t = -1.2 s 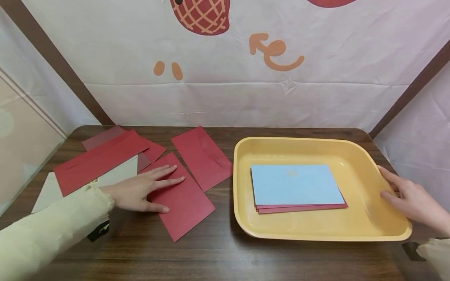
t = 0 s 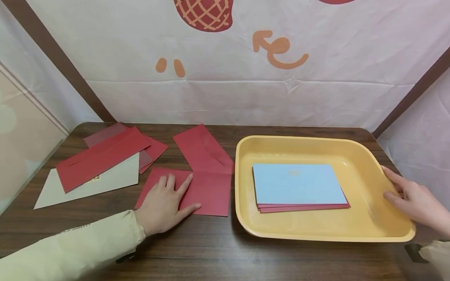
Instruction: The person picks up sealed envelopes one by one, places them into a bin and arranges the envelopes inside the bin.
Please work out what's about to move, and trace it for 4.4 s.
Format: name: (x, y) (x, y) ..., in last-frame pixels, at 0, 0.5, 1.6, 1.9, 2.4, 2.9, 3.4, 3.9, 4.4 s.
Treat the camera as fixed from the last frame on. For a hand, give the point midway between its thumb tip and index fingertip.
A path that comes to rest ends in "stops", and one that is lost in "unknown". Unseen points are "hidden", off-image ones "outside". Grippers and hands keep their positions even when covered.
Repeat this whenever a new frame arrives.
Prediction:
red envelope: (185, 191) (186, 191) (186, 191) (186, 190) (188, 186) (185, 183) (183, 177) (180, 170) (193, 167)
left hand: (186, 191) (184, 188) (152, 185) (150, 182) (143, 171) (134, 166) (131, 164) (128, 157) (139, 152)

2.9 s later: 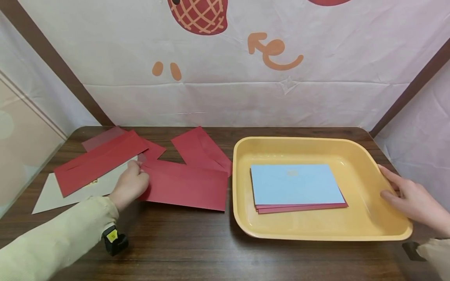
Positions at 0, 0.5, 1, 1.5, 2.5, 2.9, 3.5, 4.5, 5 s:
red envelope: (183, 185) (181, 179) (178, 172) (190, 169) (242, 173) (270, 172) (293, 180) (297, 184) (297, 184)
left hand: (132, 168) (129, 167) (125, 160) (136, 154) (190, 155) (218, 157) (248, 162) (245, 168) (248, 173)

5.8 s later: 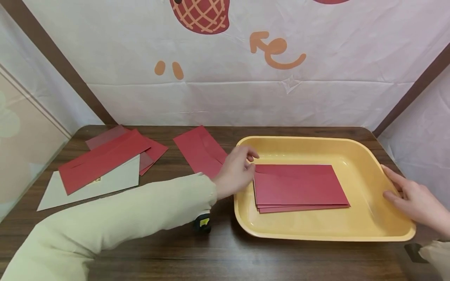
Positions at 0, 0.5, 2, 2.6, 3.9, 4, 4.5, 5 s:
red envelope with curved flap: (203, 154) (203, 155) (199, 159) (196, 167) stops
left hand: (247, 162) (209, 171) (205, 173) (207, 176) (166, 162) (166, 163) (165, 163) (160, 159)

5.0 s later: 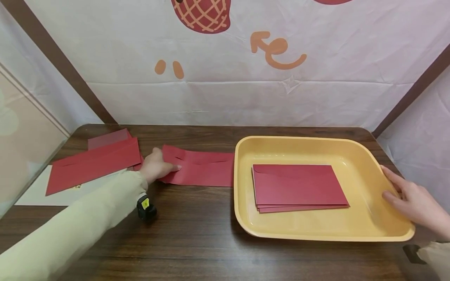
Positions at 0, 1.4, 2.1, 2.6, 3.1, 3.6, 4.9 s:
red envelope with curved flap: (197, 167) (186, 152) (193, 148) (210, 149) (238, 160) (265, 163) (300, 179)
left hand: (160, 158) (143, 149) (146, 142) (164, 142) (191, 150) (221, 152) (258, 165)

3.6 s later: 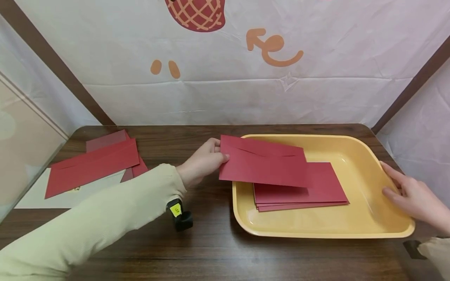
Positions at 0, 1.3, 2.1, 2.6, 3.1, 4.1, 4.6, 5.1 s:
red envelope with curved flap: (264, 162) (300, 177) (297, 182) stops
left hand: (218, 151) (256, 163) (251, 173) (252, 172) (254, 163) (163, 168) (111, 161) (74, 164)

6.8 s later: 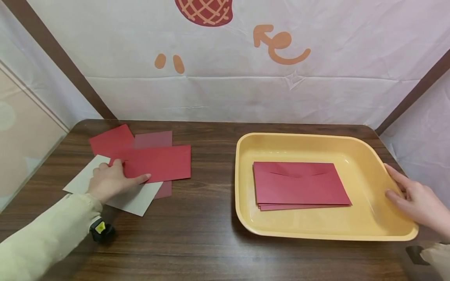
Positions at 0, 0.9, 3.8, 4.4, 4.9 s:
long red envelope: (149, 165) (171, 173) (194, 162) (223, 168) (245, 172)
cream envelope with gold emblem: (123, 195) (142, 200) (136, 191) stops
dusky maroon envelope: (154, 143) (174, 148) (171, 157) stops
left hand: (126, 169) (136, 174) (142, 157) (170, 161) (194, 162)

